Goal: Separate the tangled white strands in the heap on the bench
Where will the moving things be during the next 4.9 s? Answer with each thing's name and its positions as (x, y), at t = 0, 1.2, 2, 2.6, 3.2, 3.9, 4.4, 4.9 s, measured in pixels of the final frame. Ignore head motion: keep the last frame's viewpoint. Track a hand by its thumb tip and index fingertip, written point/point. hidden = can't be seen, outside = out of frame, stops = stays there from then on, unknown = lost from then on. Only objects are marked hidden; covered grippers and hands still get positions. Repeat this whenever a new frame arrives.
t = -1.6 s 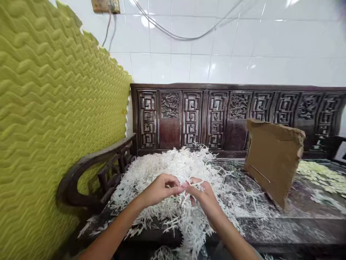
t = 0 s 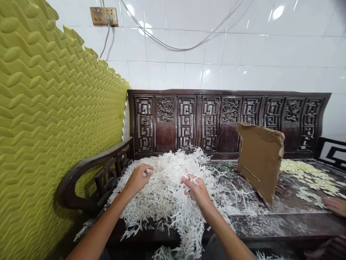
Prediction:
white branching plastic strand: (191, 180) (189, 192) (204, 191) (196, 194) (202, 194) (220, 187) (221, 178) (237, 182)
left hand: (153, 172)/(156, 171) (180, 200)/(175, 198) (141, 172)/(140, 168) (181, 193)/(177, 193) (179, 190)/(177, 189) (149, 173)/(148, 170) (189, 197)/(183, 210) (169, 185)/(170, 174)
right hand: (183, 176)/(182, 184) (180, 188)/(181, 194) (193, 187)/(194, 197) (187, 189)/(186, 190) (188, 188)/(193, 205) (202, 190)/(204, 188) (195, 186)/(194, 191) (210, 185)/(213, 200)

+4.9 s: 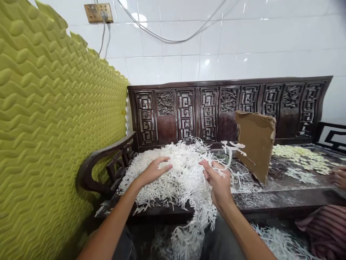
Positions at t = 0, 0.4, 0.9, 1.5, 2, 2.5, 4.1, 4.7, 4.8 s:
white branching plastic strand: (225, 157) (203, 164) (223, 155) (190, 162) (205, 147) (181, 173) (163, 170) (180, 174) (178, 173)
left hand: (170, 166)/(171, 158) (195, 176)/(192, 181) (196, 196)/(193, 204) (186, 176)/(186, 178) (183, 184)/(185, 188) (175, 166)/(176, 163) unknown
right hand: (203, 161)/(206, 173) (193, 165)/(195, 168) (209, 157)/(207, 165) (183, 162)/(188, 170) (193, 153)/(197, 159) (179, 171)/(178, 171) (179, 175)/(183, 181) (181, 176)/(184, 183) (182, 174)/(186, 183)

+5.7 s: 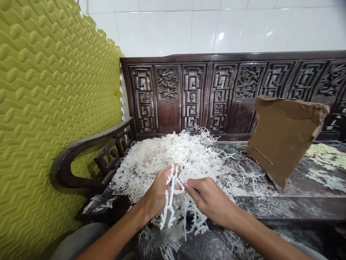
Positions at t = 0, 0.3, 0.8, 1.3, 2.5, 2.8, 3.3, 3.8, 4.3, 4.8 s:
white branching plastic strand: (172, 194) (139, 154) (165, 170) (169, 174) (152, 152) (155, 155) (161, 159) (150, 153) (164, 160) (183, 169)
left hand: (180, 180)/(176, 181) (152, 158)/(146, 157) (172, 176)/(168, 169) (173, 178)/(170, 174) (155, 158)/(154, 154) (157, 159)/(158, 155) (165, 166)/(165, 160) (157, 158)/(154, 155) (166, 165)/(154, 147) (188, 175)/(190, 170)
right hand: (184, 188)/(194, 203) (187, 206)/(200, 222) (180, 183)/(184, 173) (179, 181)/(184, 191) unknown

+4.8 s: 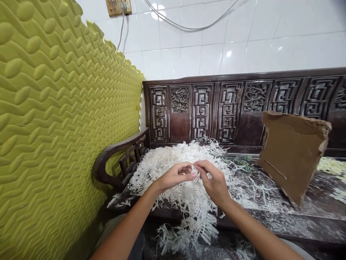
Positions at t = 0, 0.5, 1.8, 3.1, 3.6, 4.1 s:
white branching plastic strand: (194, 171) (193, 166) (182, 172) (181, 165) (189, 175) (164, 158)
left hand: (197, 175)/(200, 173) (190, 166)/(192, 171) (186, 169)/(182, 175) (184, 164)/(184, 165) (190, 172)/(187, 176) (167, 157)/(163, 160)
right hand: (198, 169)/(193, 167) (201, 167)/(197, 164) (216, 156)/(219, 166) (197, 171)/(198, 165) (188, 177)/(192, 186) (193, 207)/(190, 210)

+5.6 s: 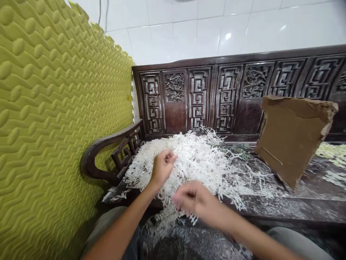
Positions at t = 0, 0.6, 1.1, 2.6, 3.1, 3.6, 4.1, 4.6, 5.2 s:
white branching plastic strand: (174, 157) (176, 157) (179, 169) (160, 145) (172, 153) (180, 168) (180, 168) (184, 156) (175, 153)
left hand: (177, 155)/(173, 161) (181, 156)/(177, 162) (186, 161)/(182, 166) (166, 146)/(164, 151) (176, 152)/(173, 157) (186, 160)/(184, 166) (183, 174)/(180, 163) (187, 156)/(184, 156) (179, 153)/(175, 156)
right hand: (171, 203)/(176, 218) (188, 172)/(191, 169) (177, 175)/(182, 188) outside (189, 171)/(190, 161) (176, 175)/(181, 185) (187, 170)/(190, 179) (188, 158)/(187, 164) (178, 156)/(181, 166)

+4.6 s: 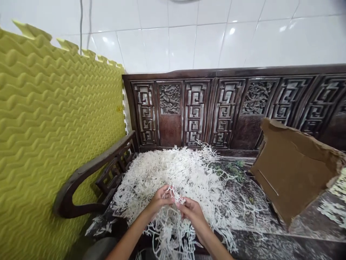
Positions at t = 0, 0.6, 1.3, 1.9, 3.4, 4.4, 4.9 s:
white branching plastic strand: (175, 195) (166, 185) (157, 180) (159, 184) (155, 176) (147, 173) (164, 197)
left hand: (177, 198)/(174, 192) (170, 185)/(166, 186) (163, 178)/(158, 181) (164, 179)/(161, 184) (162, 175)/(158, 178) (154, 171)/(152, 179) (166, 194)/(170, 198)
right hand: (178, 202)/(177, 203) (169, 192)/(171, 203) (171, 188)/(176, 176) (160, 195)/(160, 199) (159, 202)/(161, 218) outside (179, 229)/(181, 208)

